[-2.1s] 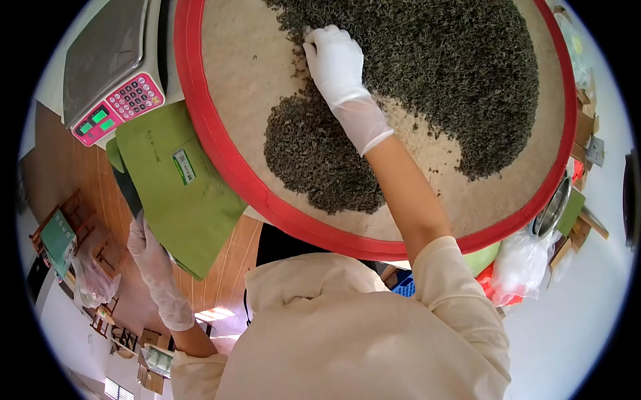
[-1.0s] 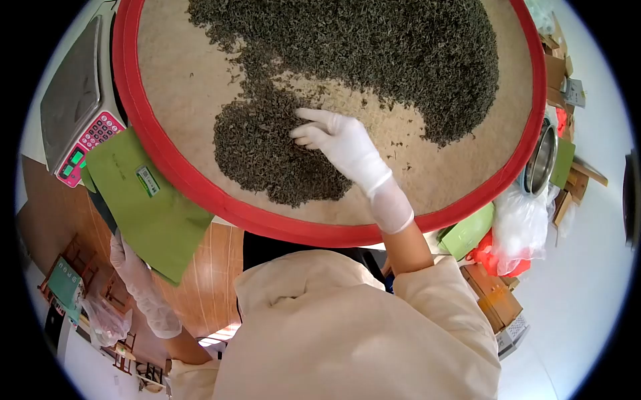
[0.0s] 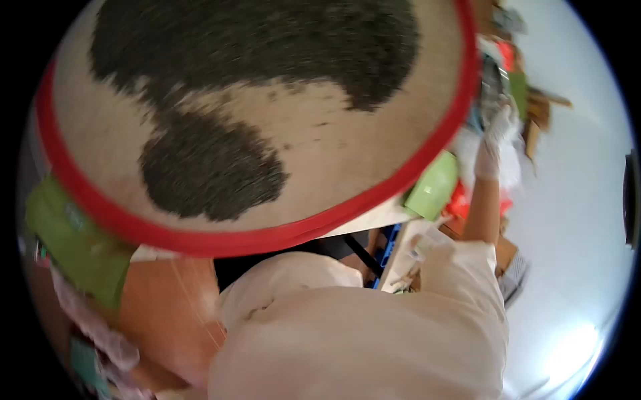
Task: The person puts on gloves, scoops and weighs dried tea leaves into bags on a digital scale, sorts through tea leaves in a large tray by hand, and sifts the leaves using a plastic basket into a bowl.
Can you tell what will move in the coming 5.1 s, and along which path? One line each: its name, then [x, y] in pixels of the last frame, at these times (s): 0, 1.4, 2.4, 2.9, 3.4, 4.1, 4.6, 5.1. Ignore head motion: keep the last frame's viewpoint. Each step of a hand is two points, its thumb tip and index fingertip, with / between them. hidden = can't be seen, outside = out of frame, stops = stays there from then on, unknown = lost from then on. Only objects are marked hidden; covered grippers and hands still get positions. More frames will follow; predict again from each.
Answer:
small pile of dried tea leaves: [210, 167] [198, 160] [195, 169] [216, 167] [214, 171] [218, 169] [211, 169] [223, 168]
left hand: [62, 271]/[55, 256] [151, 205]/[168, 176] [166, 214]/[180, 190] [157, 239]/[159, 217] [160, 247]/[161, 224] stops
right hand: [505, 104]/[504, 94] [207, 162]/[190, 177] [178, 156]/[172, 140] [225, 158]/[209, 153] [204, 146]/[195, 129] [258, 155]/[248, 149] [207, 191]/[193, 188] [262, 129]/[255, 120]

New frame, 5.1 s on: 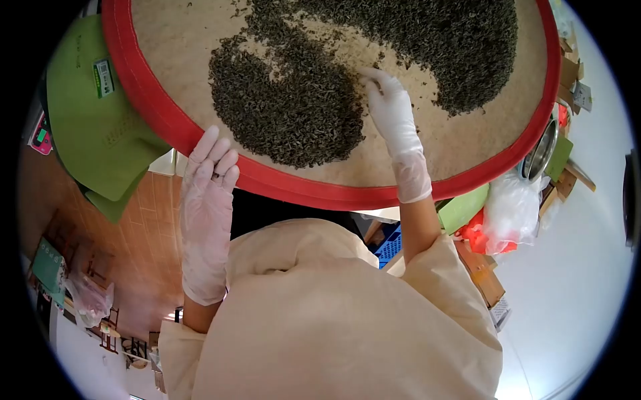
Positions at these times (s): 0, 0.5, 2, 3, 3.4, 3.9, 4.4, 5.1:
right hand: [367, 82]/[361, 71] [331, 105]/[329, 99] [356, 73]/[349, 57] [299, 95]/[267, 81] [357, 92]/[332, 73] [293, 123]/[284, 87] [370, 69]/[366, 50] [294, 126]/[301, 114]

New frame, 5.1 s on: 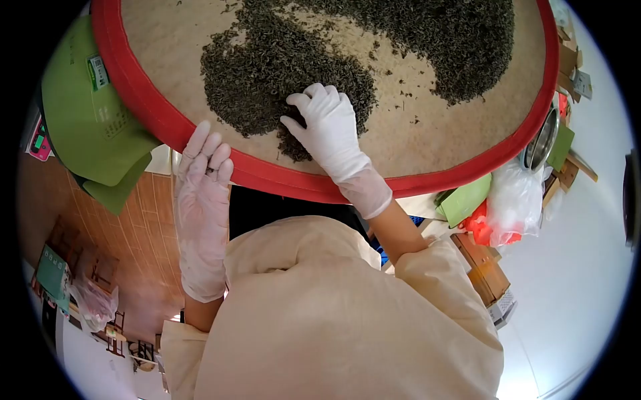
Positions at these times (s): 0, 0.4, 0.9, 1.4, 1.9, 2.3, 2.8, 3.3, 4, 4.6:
left hand: [197, 160]/[203, 129] [196, 162]/[204, 130] [193, 165]/[201, 130] [198, 164]/[209, 130] [196, 167]/[206, 134] [201, 160]/[208, 128] [317, 165]/[323, 132] [432, 167]/[433, 142] unknown
right hand: [290, 117]/[296, 106] [296, 105]/[291, 103] [326, 84]/[282, 90] [314, 113]/[297, 94] [284, 99]/[266, 93] [395, 122]/[386, 103] [322, 187]/[327, 171] [418, 180]/[428, 168] [564, 171]/[564, 162] [281, 161]/[289, 120]

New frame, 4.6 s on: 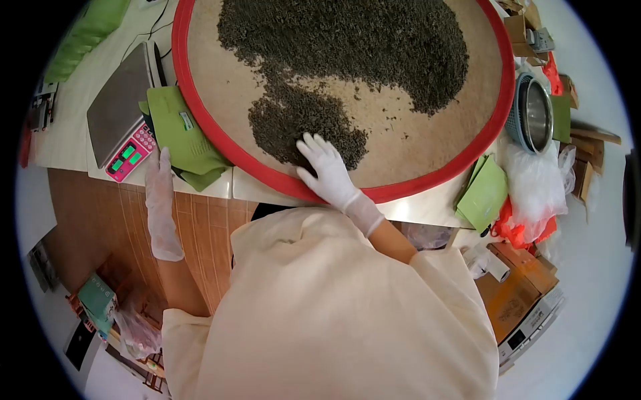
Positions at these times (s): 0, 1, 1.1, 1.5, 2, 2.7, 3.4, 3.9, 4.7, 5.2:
green foil-lined tea pouch: [186, 138] [174, 139] [155, 133] [121, 116] [215, 49] [320, 81] [277, 84] [263, 87] [161, 113] [176, 128]
small pile of dried tea leaves: [303, 126] [305, 129] [302, 128] [299, 125] [305, 124] [354, 117] [354, 117] [354, 117] [301, 129] [302, 135]
left hand: [164, 146]/[159, 142] [158, 158]/[158, 151] [138, 164]/[139, 158] [79, 161]/[79, 146] [169, 47]/[166, 49] [339, 86]/[325, 86] [189, 91]/[205, 51] [182, 84]/[195, 46] [93, 154]/[92, 139] [103, 157]/[100, 139]
right hand: [301, 170]/[302, 143] [344, 160]/[362, 131] [328, 186]/[334, 136] [308, 161]/[299, 127] [344, 129]/[338, 124] [412, 105]/[396, 93] [301, 96]/[295, 90] [407, 115]/[413, 100] [275, 92]/[264, 82] [333, 117]/[331, 100]

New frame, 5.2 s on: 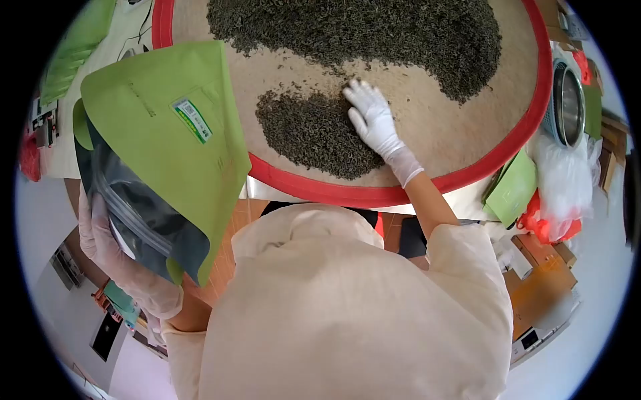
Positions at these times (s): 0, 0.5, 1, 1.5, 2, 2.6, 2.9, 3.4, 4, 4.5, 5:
green foil-lined tea pouch: [162, 160] [178, 164] [196, 156] [252, 140] [285, 161] [174, 162] [157, 178] [156, 194] [161, 180] [174, 170] [167, 175]
small pile of dried tea leaves: [317, 134] [315, 139] [316, 131] [338, 163] [328, 148] [320, 136] stops
left hand: [95, 202]/[88, 181] [107, 194]/[100, 168] [125, 169]/[124, 132] [173, 134]/[179, 88] [231, 114]/[241, 75] [105, 180]/[96, 139] [95, 207]/[88, 179] [101, 225]/[93, 200] [97, 211]/[89, 182] [106, 198]/[99, 168] [101, 202]/[93, 168]
right hand: [352, 110]/[349, 90] [359, 189]/[356, 143] [312, 168]/[293, 146] [357, 128]/[351, 119] [272, 128]/[280, 89] [382, 137]/[401, 119] [297, 121]/[306, 95] [281, 132]/[271, 117] [309, 142]/[303, 122] [328, 153]/[335, 125] [365, 163]/[367, 150]

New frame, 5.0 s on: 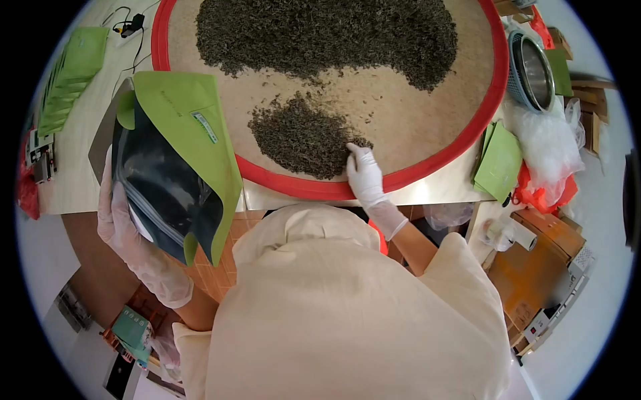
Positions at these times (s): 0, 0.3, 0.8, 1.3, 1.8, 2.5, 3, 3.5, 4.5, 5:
green foil-lined tea pouch: [177, 165] [170, 168] [175, 178] [201, 149] [258, 150] [191, 151] [162, 188] [163, 188] [219, 146] [231, 151]
small pile of dried tea leaves: [306, 138] [301, 136] [304, 134] [297, 139] [299, 137] [301, 136] [297, 136] [302, 137] [298, 170] [298, 170]
left hand: [117, 186]/[110, 158] [109, 196]/[100, 169] [111, 202]/[102, 173] [140, 157]/[137, 122] [215, 124]/[218, 90] [135, 161]/[135, 128] [108, 208]/[102, 181] [109, 208]/[103, 181] [161, 147]/[156, 112] [176, 150]/[172, 114]
right hand: [350, 157]/[350, 145] [314, 180]/[318, 136] [293, 166]/[280, 150] [330, 116]/[318, 116] [242, 113]/[245, 91] [337, 130]/[354, 112] [278, 132]/[273, 118] [262, 152]/[253, 124] [324, 51]/[299, 69] [197, 109]/[196, 115]

